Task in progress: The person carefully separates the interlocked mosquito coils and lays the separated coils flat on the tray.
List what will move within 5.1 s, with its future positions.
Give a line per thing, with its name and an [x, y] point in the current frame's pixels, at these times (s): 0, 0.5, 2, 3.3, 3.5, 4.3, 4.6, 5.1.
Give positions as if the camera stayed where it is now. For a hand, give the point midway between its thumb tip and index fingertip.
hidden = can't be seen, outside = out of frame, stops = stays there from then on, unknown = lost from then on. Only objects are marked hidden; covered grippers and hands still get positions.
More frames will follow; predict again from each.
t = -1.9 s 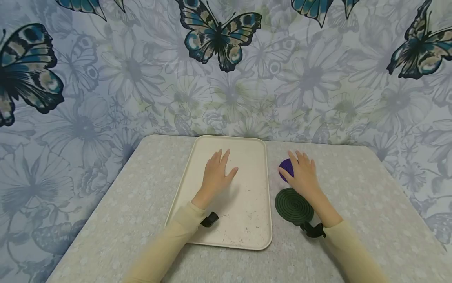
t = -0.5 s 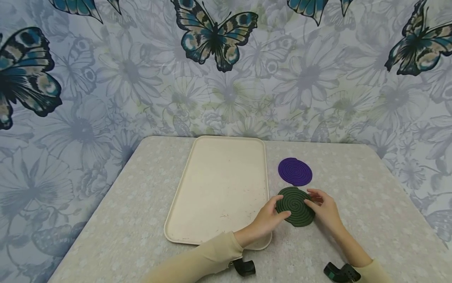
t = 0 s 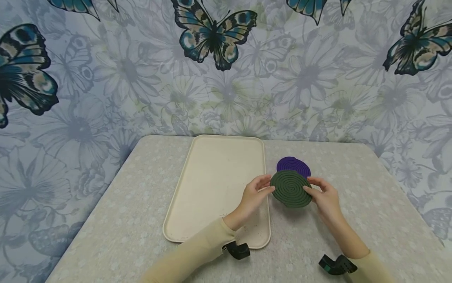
green spiral mosquito coil: [291, 189] [263, 156] [249, 146] [234, 144] [234, 145] stops
green spiral mosquito coil: [292, 189] [264, 156] [254, 146] [260, 152] [260, 152] [261, 149] [262, 149] [265, 150]
left hand: [267, 181] [242, 154] [246, 158] [220, 138] [218, 138] [221, 143] stops
right hand: [298, 181] [274, 152] [251, 149] [268, 144] stops

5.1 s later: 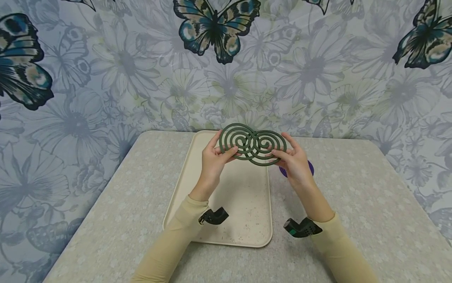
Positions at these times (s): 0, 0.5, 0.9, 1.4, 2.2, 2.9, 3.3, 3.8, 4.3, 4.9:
green spiral mosquito coil: [239, 142] [241, 143] [247, 147] [239, 143] [237, 141] [219, 133] [213, 142] [215, 154] stops
green spiral mosquito coil: [267, 147] [271, 147] [280, 147] [271, 144] [275, 140] [278, 138] [276, 140] [273, 142] [263, 148] [249, 153]
left hand: [223, 138] [227, 139] [231, 141] [223, 138] [218, 134] [202, 131] [198, 141] [201, 150] [195, 150] [193, 150]
right hand: [272, 141] [276, 140] [285, 135] [278, 138] [282, 136] [284, 135] [284, 136] [280, 137] [267, 143] [252, 148]

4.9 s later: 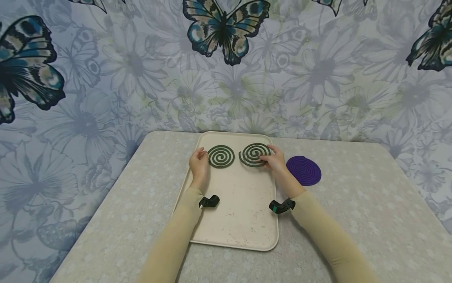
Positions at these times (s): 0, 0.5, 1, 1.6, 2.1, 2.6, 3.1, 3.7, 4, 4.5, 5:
purple spiral mosquito coil: [303, 171] [303, 171] [303, 171] [303, 171] [311, 175] [309, 175] [308, 165] [282, 154] [283, 153] [297, 161] hidden
purple spiral mosquito coil: [304, 171] [304, 171] [304, 171] [304, 171] [312, 175] [311, 176] [310, 165] [285, 154] [286, 154] [301, 162] hidden
left hand: [199, 151] [199, 150] [208, 149] [267, 159] [288, 167] [286, 165] [277, 159] [247, 147] [239, 143] [245, 147] [259, 160]
right hand: [258, 150] [259, 151] [271, 149] [301, 158] [311, 163] [313, 165] [310, 157] [284, 144] [278, 143] [274, 147] [276, 147]

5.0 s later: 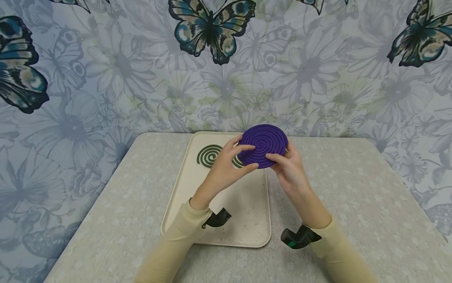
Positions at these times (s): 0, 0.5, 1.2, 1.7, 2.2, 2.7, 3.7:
purple spiral mosquito coil: [262, 146] [259, 143] [254, 139] [254, 139] [241, 135] [230, 134] [216, 145]
left hand: [250, 157] [251, 155] [250, 153] [250, 150] [228, 136] [206, 127] [194, 135]
right hand: [266, 144] [261, 140] [257, 142] [257, 140] [264, 138] [274, 137] [272, 139]

